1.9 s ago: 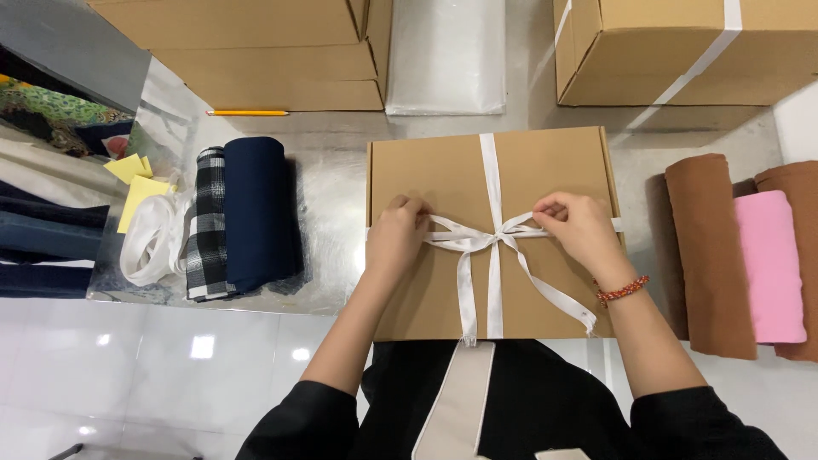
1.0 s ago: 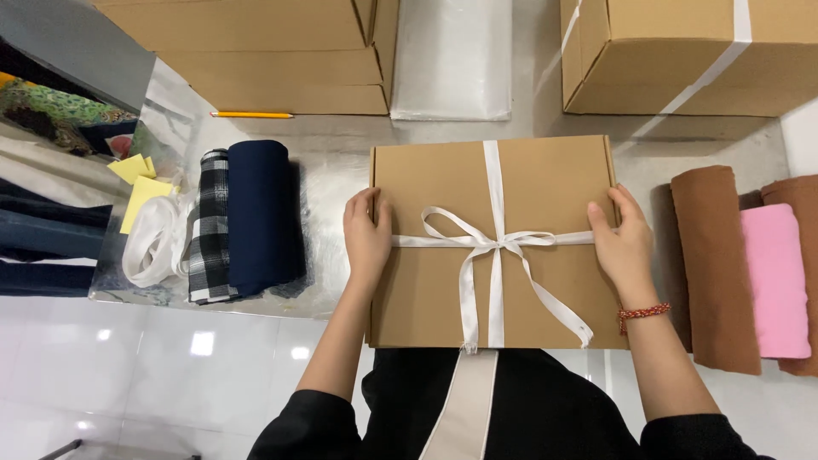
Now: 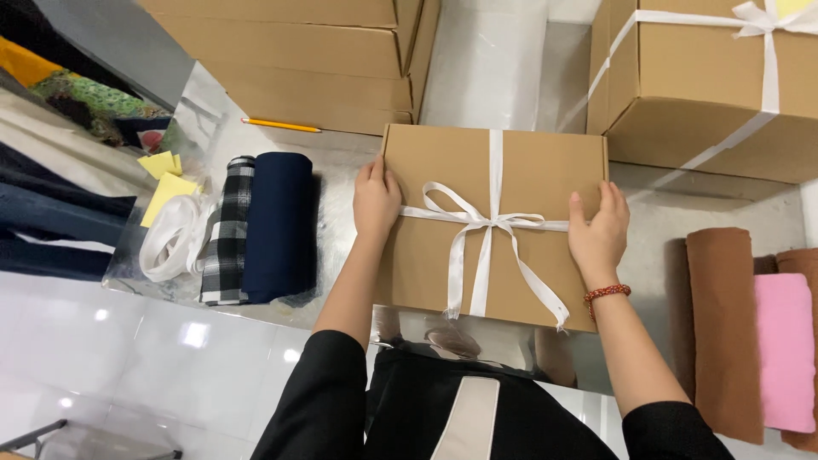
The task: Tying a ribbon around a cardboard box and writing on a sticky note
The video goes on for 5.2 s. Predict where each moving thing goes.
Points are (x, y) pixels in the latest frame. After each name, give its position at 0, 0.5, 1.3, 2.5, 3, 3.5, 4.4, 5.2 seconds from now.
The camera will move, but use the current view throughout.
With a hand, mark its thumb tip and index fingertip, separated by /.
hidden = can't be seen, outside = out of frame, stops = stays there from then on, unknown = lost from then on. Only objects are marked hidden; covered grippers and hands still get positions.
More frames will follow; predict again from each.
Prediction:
yellow pencil: (281, 124) (281, 124) (264, 125) (243, 128) (202, 133) (466, 224) (578, 231) (607, 224)
yellow sticky note: (169, 198) (169, 198) (169, 198) (159, 194) (180, 181) (409, 261) (570, 269) (563, 263)
left hand: (388, 174)/(379, 158) (358, 217)/(351, 203) (124, 225)/(125, 217) (147, 209)/(138, 204) (153, 182)/(148, 178) (406, 235)/(406, 242) (549, 266)/(560, 251) (556, 266)/(566, 242)
right hand: (574, 198)/(600, 184) (542, 198)/(549, 181) (260, 132)/(263, 119) (225, 136)/(227, 135) (170, 138)/(174, 140) (430, 233)/(434, 220) (569, 238)/(571, 236) (575, 229)/(596, 234)

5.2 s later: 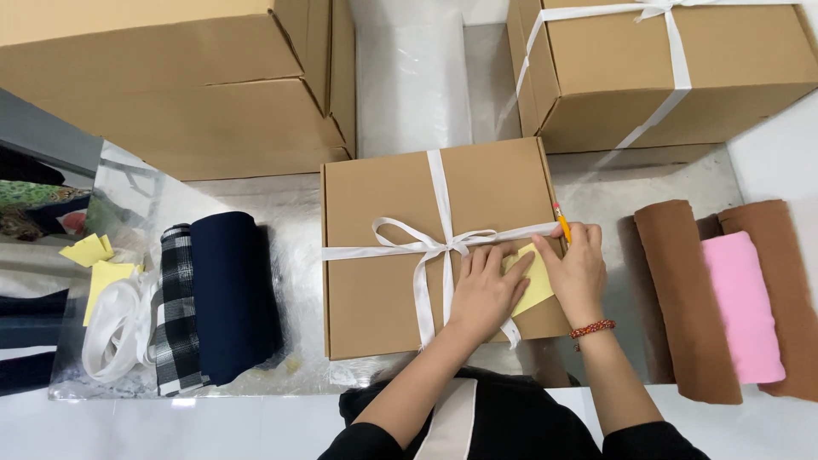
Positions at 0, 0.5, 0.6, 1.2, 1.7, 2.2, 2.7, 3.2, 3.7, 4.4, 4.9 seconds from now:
yellow pencil: (565, 227) (640, 255) (608, 235) (580, 236) (535, 233) (539, 233) (545, 230) (549, 227) (580, 217) (562, 223) (569, 219)
yellow sticky note: (530, 280) (533, 277) (535, 279) (516, 295) stops
left hand: (524, 283)/(530, 257) (520, 273)/(524, 256) (519, 279)/(523, 258) (503, 293)/(507, 281) (495, 299)/(497, 289) (501, 298)/(498, 286) (502, 298)/(502, 285) stops
right hand: (535, 240)/(557, 240) (679, 236)/(591, 234) (660, 217)/(560, 212) (510, 226)/(520, 250) (487, 245)/(504, 269) (493, 242)/(510, 266) (502, 240)/(514, 264) (509, 236)/(520, 261) (523, 224)/(533, 251) (512, 232)/(523, 256) (519, 231)/(527, 255)

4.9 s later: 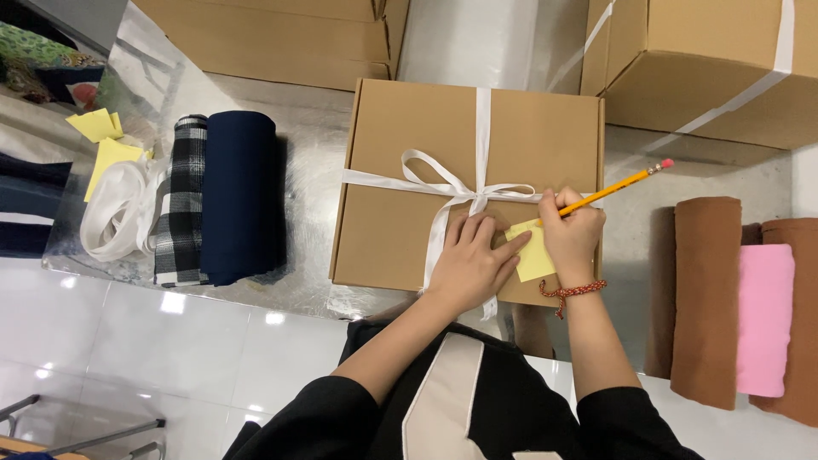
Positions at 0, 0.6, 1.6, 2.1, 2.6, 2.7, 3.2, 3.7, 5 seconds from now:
yellow pencil: (607, 190) (609, 193) (619, 189) (621, 188) (631, 187) (629, 191) (633, 193) (636, 195) (581, 195)
right hand: (550, 194)/(552, 220) (551, 190)/(553, 218) (559, 188)/(563, 217) (563, 189)/(565, 215) (570, 190)/(570, 216) (570, 187)/(570, 214) (576, 188)/(576, 215) (578, 185)/(577, 212) (518, 206)/(528, 229)

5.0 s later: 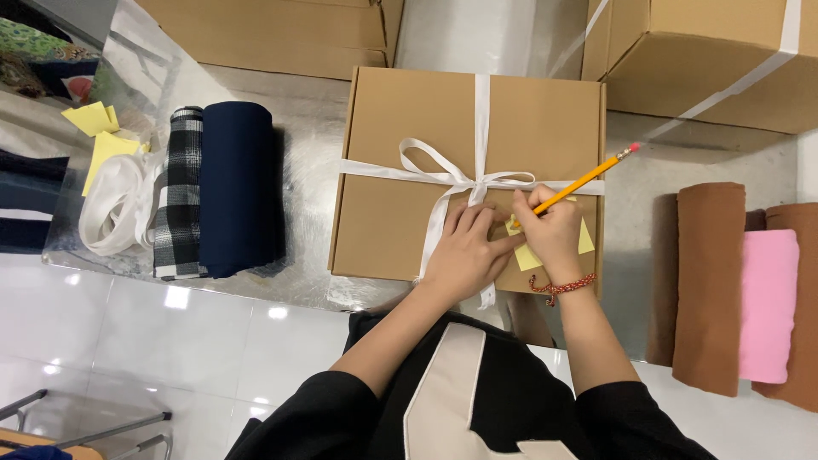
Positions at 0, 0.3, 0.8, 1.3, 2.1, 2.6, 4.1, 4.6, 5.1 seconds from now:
yellow pencil: (582, 181) (580, 180) (584, 178) (615, 182) (593, 180) (628, 190) (604, 233) (679, 153) (614, 109)
yellow sticky note: (547, 235) (547, 235) (547, 235) (547, 235) (547, 235) (547, 235) (560, 227) (561, 168) (549, 113)
left hand: (512, 249)/(518, 243) (512, 250)/(518, 243) (511, 247)/(519, 240) (513, 247)/(522, 238) (510, 248)/(522, 239) (512, 248)/(524, 238) (514, 209)/(519, 194) (511, 138)/(511, 116) (485, 120)/(485, 103)
right hand: (517, 194)/(528, 217) (523, 194)/(532, 219) (527, 194)/(537, 219) (541, 171)/(544, 199) (532, 191)/(541, 216) (546, 177)/(552, 200) (588, 187)/(590, 188) (600, 132)/(593, 138) (596, 92)/(599, 97)

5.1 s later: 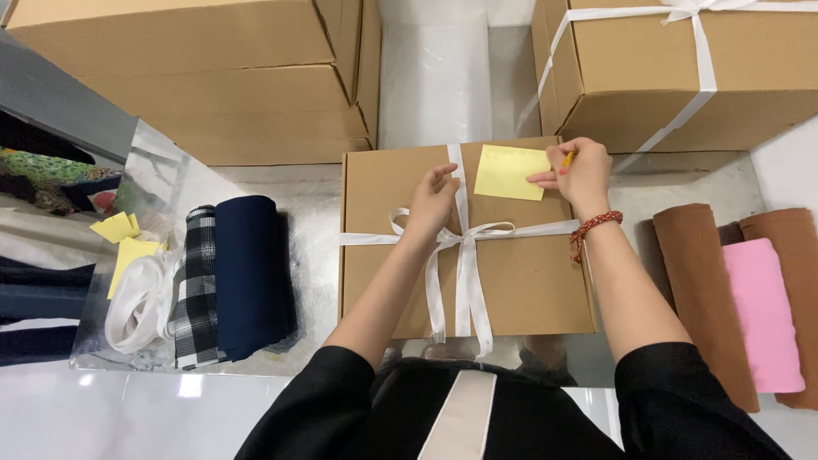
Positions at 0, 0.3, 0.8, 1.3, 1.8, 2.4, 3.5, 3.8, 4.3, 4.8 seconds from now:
yellow pencil: (569, 158) (526, 170) (525, 183) (510, 175) (507, 175) (503, 166) (507, 174) (510, 178) (495, 161) (496, 169)
yellow sticky note: (511, 172) (502, 180) (509, 187) (499, 196) stops
left hand: (460, 184)/(458, 169) (462, 182)/(459, 172) (459, 192)/(454, 179) (445, 194)/(445, 180) (454, 207)/(451, 194) (462, 215)/(453, 182) (458, 208)/(447, 174) (462, 209)/(455, 176) (464, 209)/(461, 179) (469, 211)/(460, 184)
right hand: (550, 148)/(555, 150) (538, 159)/(540, 161) (544, 169)/(546, 170) (535, 179)/(535, 173) (530, 184)/(531, 178) (529, 165)/(523, 158) (526, 180)/(526, 175) (530, 185)/(528, 178) (515, 160)/(511, 151) (517, 171)/(518, 164)

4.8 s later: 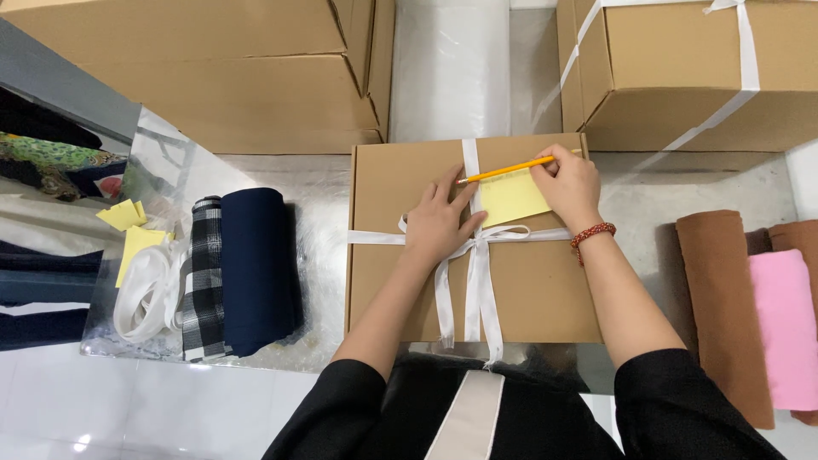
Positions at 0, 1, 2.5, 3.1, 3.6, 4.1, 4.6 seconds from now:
yellow pencil: (514, 167) (510, 228) (517, 226) (459, 181) (323, 168) (284, 160) (264, 155)
left hand: (484, 214)/(476, 184) (487, 218)/(478, 179) (491, 222)/(476, 180) (484, 220)/(463, 170) (342, 158)/(354, 164) (298, 153)/(302, 163) (281, 144)/(274, 152)
right hand: (537, 170)/(537, 163) (502, 199)/(512, 165) (517, 203)/(531, 176) (483, 199)/(501, 157) (361, 199)/(354, 150) (369, 179)/(376, 128) (378, 174)/(378, 134)

